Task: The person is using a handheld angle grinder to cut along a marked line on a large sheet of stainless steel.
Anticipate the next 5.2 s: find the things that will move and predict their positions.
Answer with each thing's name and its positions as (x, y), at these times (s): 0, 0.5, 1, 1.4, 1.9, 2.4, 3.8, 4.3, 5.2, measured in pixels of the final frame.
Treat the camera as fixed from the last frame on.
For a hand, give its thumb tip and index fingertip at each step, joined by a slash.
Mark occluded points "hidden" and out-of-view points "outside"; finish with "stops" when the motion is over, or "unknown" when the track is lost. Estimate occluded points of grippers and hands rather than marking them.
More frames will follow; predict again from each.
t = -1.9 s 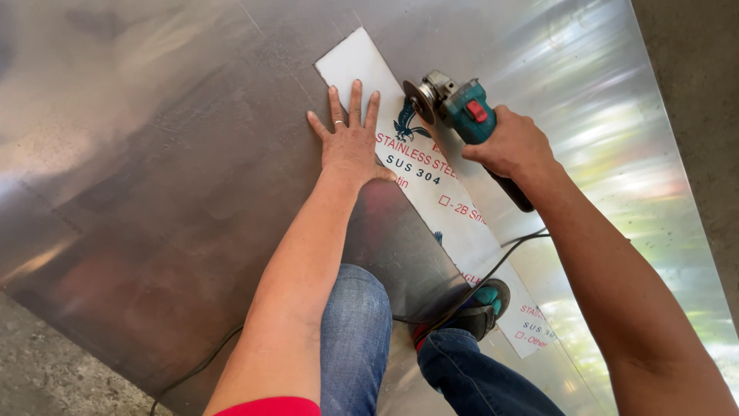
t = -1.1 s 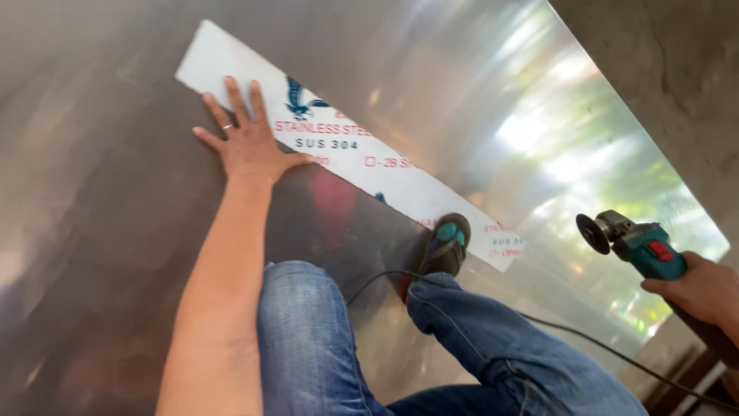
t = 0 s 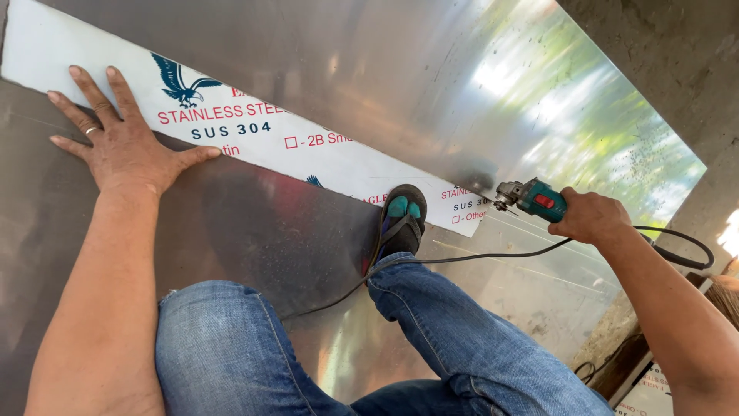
teal corded angle grinder: (543, 201) (525, 193) (469, 170) (415, 149) (348, 121) (292, 100) (65, 1) (378, 102) (501, 296)
left hand: (215, 159)/(107, 69) (218, 161)/(103, 72) (216, 166)/(99, 75) (212, 168)/(99, 78) (208, 172)/(95, 84) (204, 178)/(94, 88) (205, 184)/(91, 95) (213, 181)/(95, 89) (241, 173)/(151, 97)
right hand: (555, 231)/(568, 204) (538, 224)/(550, 199) (482, 203)/(497, 171) (434, 183)/(449, 148) (373, 157)/(389, 118) (327, 139)/(342, 97) (139, 55)/(157, 0) (393, 71)/(384, 113) (500, 294)/(482, 288)

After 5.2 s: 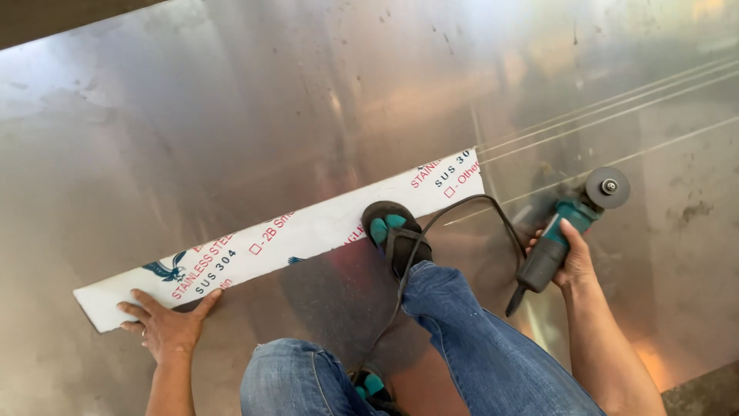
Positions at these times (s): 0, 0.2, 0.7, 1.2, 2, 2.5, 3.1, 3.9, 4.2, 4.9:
steel strip with white printed film: (289, 237) (289, 237) (289, 237) (289, 237) (289, 245) (260, 256) (256, 259) (288, 246) (288, 247) (283, 251)
left hand: (221, 298)/(131, 295) (221, 296)/(133, 294) (221, 300)/(132, 299) (224, 297)/(133, 296) (223, 304)/(136, 302) (220, 297)/(136, 307) (195, 283)/(140, 309) (194, 287)/(144, 315) (196, 287)/(146, 312) (200, 287)/(148, 310)
right hand: (567, 225)/(546, 228) (552, 229)/(553, 233) (554, 233)/(570, 249) (502, 206)/(519, 197) (476, 179)/(482, 176) (448, 188)/(453, 186) (443, 189)/(446, 188) (465, 186)/(467, 183) (466, 185)/(466, 184) (458, 190)/(461, 189)

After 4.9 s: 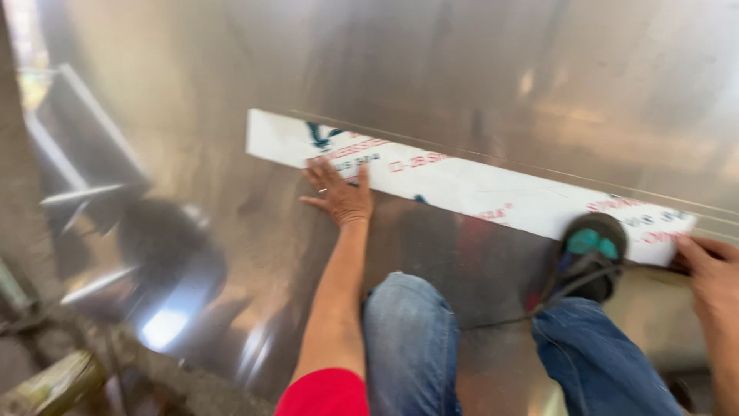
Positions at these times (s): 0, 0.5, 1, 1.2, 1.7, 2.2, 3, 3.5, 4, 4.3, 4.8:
steel strip with white printed film: (448, 183) (428, 171) (429, 171) (439, 178) (446, 182) (447, 183) (436, 182) stops
left hand: (364, 167)/(317, 158) (364, 158)/(314, 153) (363, 157)/(313, 155) (362, 162)/(315, 156) (364, 164)/(314, 159) (365, 167)/(316, 161) (397, 155)/(362, 129) outside outside outside (567, 226)/(536, 184)
right hand: (679, 241)/(680, 242) (680, 231)/(681, 231) (682, 229)/(683, 230) (679, 235)/(682, 234) (676, 238)/(678, 239) (683, 240)/(686, 241) outside outside outside outside outside

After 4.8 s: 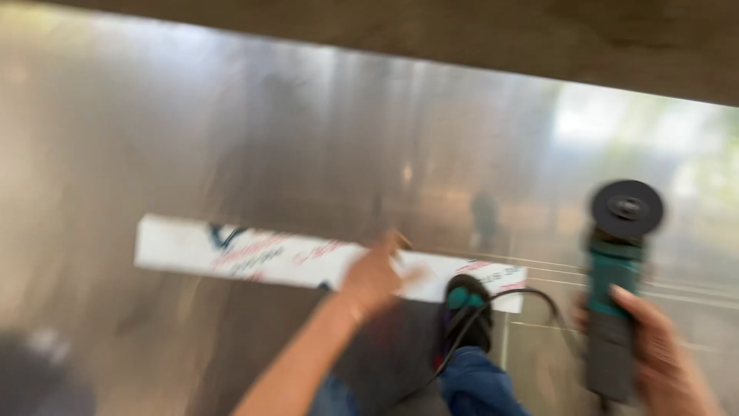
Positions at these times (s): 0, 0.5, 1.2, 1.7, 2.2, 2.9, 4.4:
teal corded angle grinder: (615, 283) (631, 261) (651, 231) (689, 244) (630, 241) outside (627, 253)
left hand: (424, 280)/(401, 251) (293, 266)/(231, 235) (294, 266)/(229, 229) (294, 266)/(229, 229) (293, 266)/(227, 229) (312, 271)/(255, 239) (330, 355)/(333, 360)

